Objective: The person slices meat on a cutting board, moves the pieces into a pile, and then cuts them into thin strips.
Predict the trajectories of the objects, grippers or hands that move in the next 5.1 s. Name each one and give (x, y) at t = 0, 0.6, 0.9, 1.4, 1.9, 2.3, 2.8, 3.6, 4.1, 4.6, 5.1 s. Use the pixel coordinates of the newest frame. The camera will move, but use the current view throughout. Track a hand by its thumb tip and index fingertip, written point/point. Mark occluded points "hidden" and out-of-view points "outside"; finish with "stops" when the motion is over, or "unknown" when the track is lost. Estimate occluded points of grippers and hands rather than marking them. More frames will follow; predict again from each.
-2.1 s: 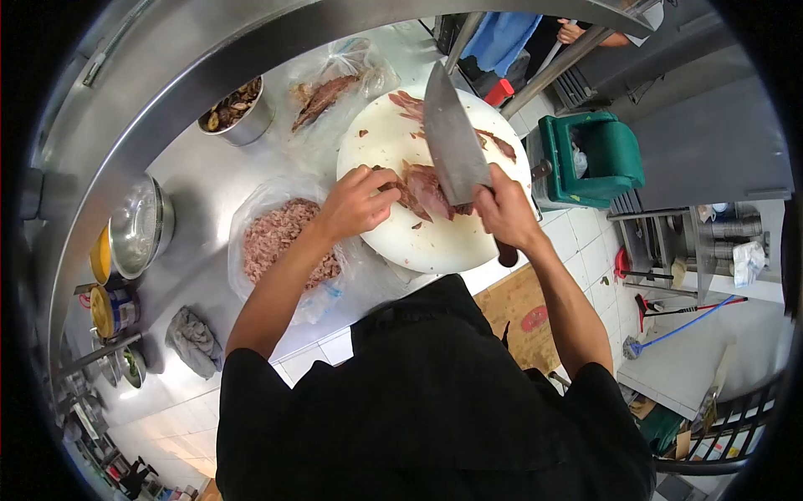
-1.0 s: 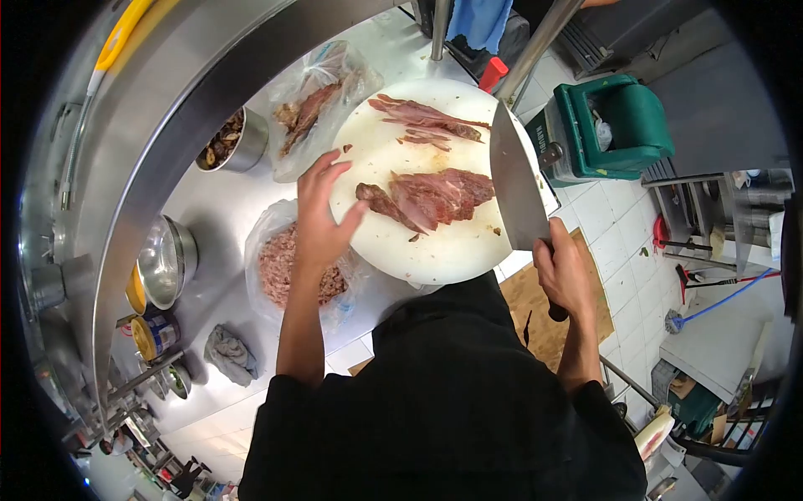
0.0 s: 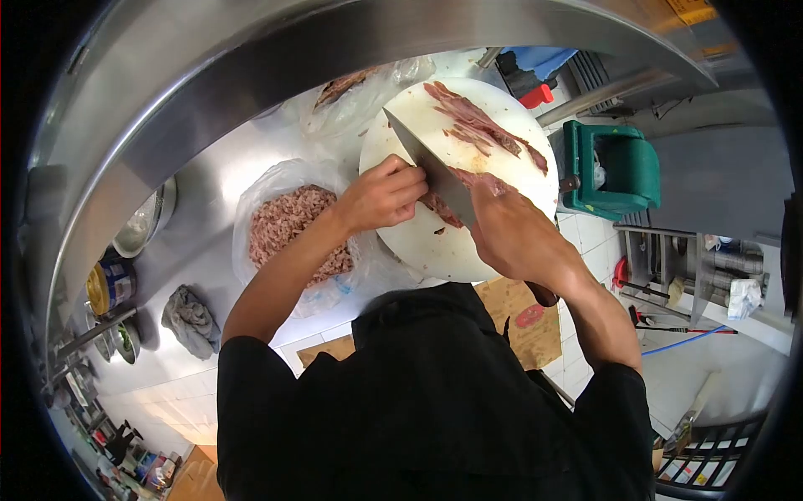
cleaver with dark wooden handle: (442, 178) (427, 163) (431, 174) (444, 192) (489, 163) (436, 180) (428, 164) (443, 178) (457, 174) (539, 192) (572, 223)
small chunk of cured meat: (434, 203) (427, 198) (429, 202) (431, 203) (414, 182) (426, 198) (432, 199) (426, 193) (419, 187) (415, 197) (448, 94)
left hand: (408, 199)/(423, 188) (407, 196)/(422, 184) (407, 196)/(423, 188) (408, 200)/(421, 189) (400, 199)/(414, 191) (403, 194)/(414, 184) (403, 196)/(418, 184) (403, 194)/(415, 187) (396, 199)/(408, 193) (398, 197)/(418, 185) (437, 108)/(446, 90)
right hand: (482, 223)/(487, 207) (469, 209)/(474, 197) (469, 217)/(473, 200) (482, 236)/(489, 221) (505, 218)/(509, 206) (477, 234)/(482, 221) (468, 209)/(474, 195) (472, 213)/(473, 191) (481, 214)/(487, 206) (546, 241)/(547, 243) (569, 270)/(565, 264)

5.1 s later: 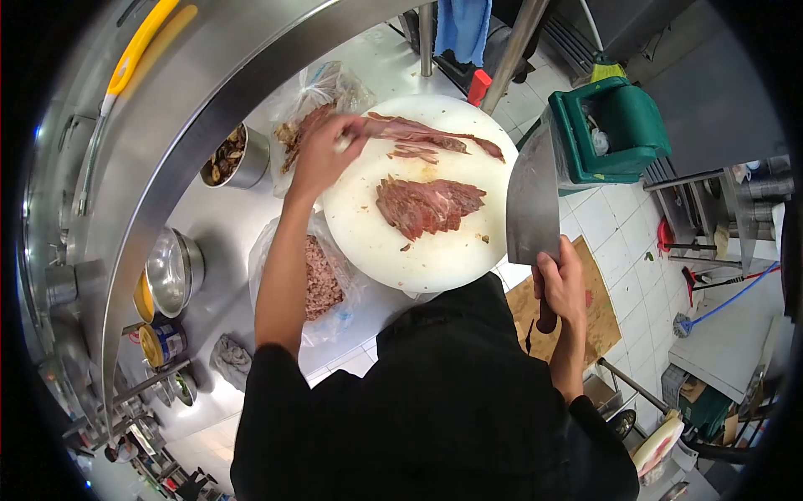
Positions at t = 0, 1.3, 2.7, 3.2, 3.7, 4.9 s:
cleaver with dark wooden handle: (533, 203) (532, 202) (522, 204) (520, 208) (495, 199) (525, 189)
small chunk of cured meat: (360, 127) (430, 105) stops
pile of cured meat slices: (429, 205) (439, 203) (438, 204) (443, 200) (421, 206) (397, 217)
left hand: (360, 140)/(361, 123) (441, 226)/(408, 177) (431, 250)/(438, 198) (446, 233)/(450, 182) (452, 239)/(466, 195) (431, 238)/(429, 191)
right hand: (543, 254)/(539, 248) (548, 247)/(556, 246) (553, 232)/(555, 238) (551, 214)/(561, 223) (505, 190)/(530, 185) (557, 194)/(574, 205)

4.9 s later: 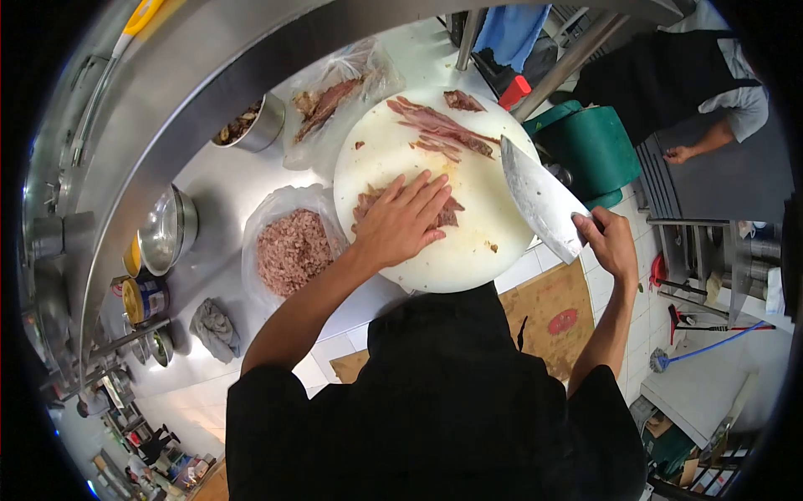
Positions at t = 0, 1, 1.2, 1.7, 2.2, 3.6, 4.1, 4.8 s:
cleaver with dark wooden handle: (543, 207) (597, 244) (538, 259) (589, 209) (644, 195) (578, 225) (562, 223) (520, 223)
left hand: (440, 238)/(448, 190) (360, 260)/(353, 252) (388, 285)/(381, 272) (390, 267)/(382, 261) (547, 189)/(554, 166) (445, 218)/(454, 193) (458, 232)/(462, 183) (402, 262)/(389, 203)
right hand: (574, 218)/(587, 232) (621, 254)/(640, 260) (571, 264)/(592, 265) (615, 225)/(635, 236) (664, 215)/(667, 237) (601, 249)/(607, 266) (589, 243)/(598, 260) (549, 263)/(555, 255)

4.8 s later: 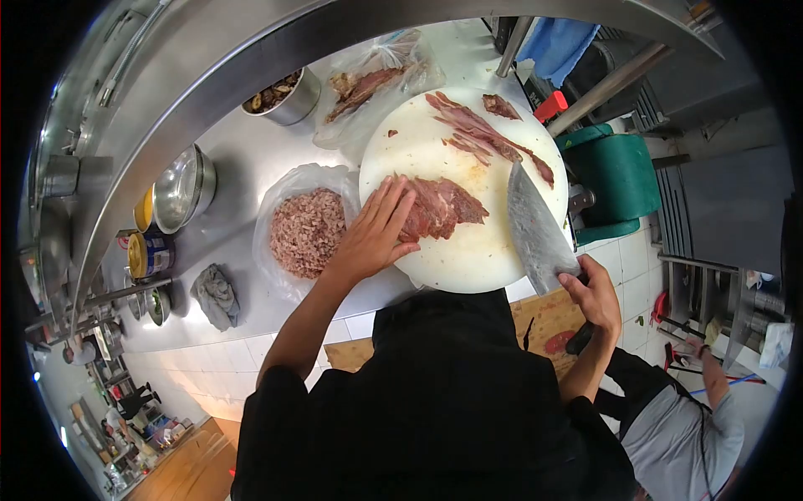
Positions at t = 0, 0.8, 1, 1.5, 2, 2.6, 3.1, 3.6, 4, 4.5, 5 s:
cleaver with dark wooden handle: (540, 235) (525, 206) (523, 204) (526, 209) (524, 215) (470, 146) (463, 169) (470, 146) (481, 154) (460, 149) (454, 151)
left hand: (418, 255)/(414, 195) (463, 224)/(464, 179) (458, 237)/(471, 195) (466, 251)/(478, 189) (426, 232)/(440, 205) (433, 232)/(439, 209) stops
right hand: (562, 279)/(568, 272) (548, 263)/(554, 251) (549, 258)/(555, 247) (549, 265)/(553, 250) (548, 262)/(559, 263) (507, 213)/(515, 210) (494, 206)/(503, 202) (503, 202)/(515, 199) (503, 196)/(512, 198) (488, 197)/(498, 192) (481, 199)/(493, 192)

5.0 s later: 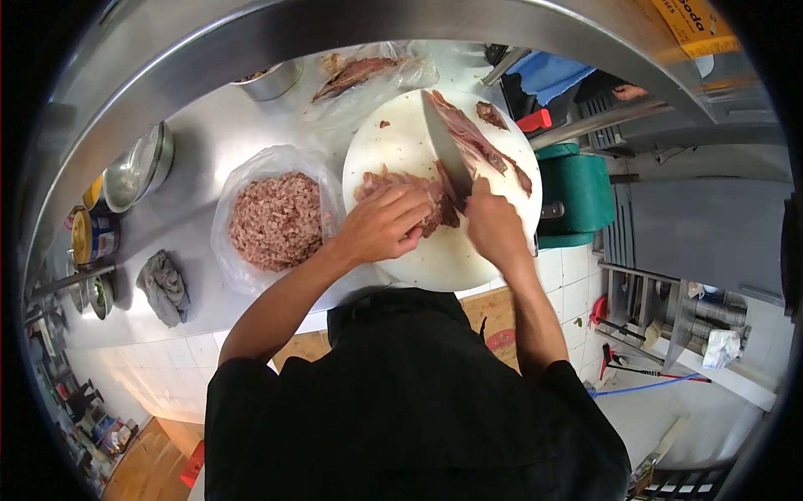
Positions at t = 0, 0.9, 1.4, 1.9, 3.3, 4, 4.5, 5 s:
cleaver with dark wooden handle: (449, 153) (475, 132) (512, 152) (500, 146) (430, 160) (466, 156) (448, 161) (428, 158)
left hand: (415, 229)/(426, 210) (413, 230)/(424, 216) (406, 226)/(423, 210) (407, 224)/(423, 208) (407, 221)/(418, 209) (398, 220)/(407, 204) stops
right hand: (470, 202)/(481, 197) (489, 177)/(493, 157) (518, 233)/(532, 227) (504, 221)/(510, 217) (457, 218)/(466, 207) (487, 204)/(492, 207) (468, 227)/(476, 216) (449, 220)/(459, 214)

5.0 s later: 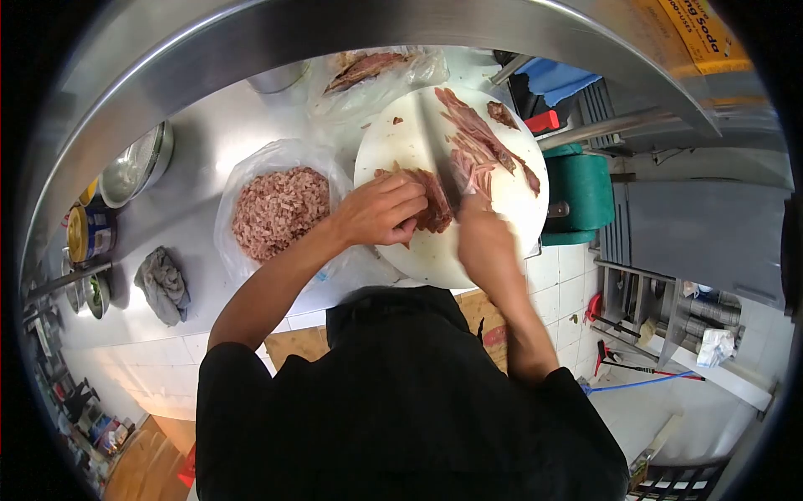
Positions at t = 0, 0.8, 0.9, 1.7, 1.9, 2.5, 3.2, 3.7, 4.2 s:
cleaver with dark wooden handle: (443, 157) (470, 145) (488, 138) (440, 161) (471, 145) (422, 157) (434, 171) (461, 145) (456, 137)
left hand: (406, 219)/(422, 204) (399, 227)/(410, 211) (396, 231)/(409, 213) (399, 226)/(411, 205) (401, 229)/(413, 207) (403, 228)/(414, 205) (384, 229)/(398, 207) (394, 215)/(401, 203) (392, 214)/(399, 204)
right hand: (463, 219)/(473, 213) (486, 203)/(493, 197) (502, 205)/(512, 199) (464, 211)/(475, 203) (485, 228)/(498, 222) (451, 212)/(457, 203) (466, 230)/(471, 223) (480, 226)/(493, 223) (478, 204)/(491, 203)

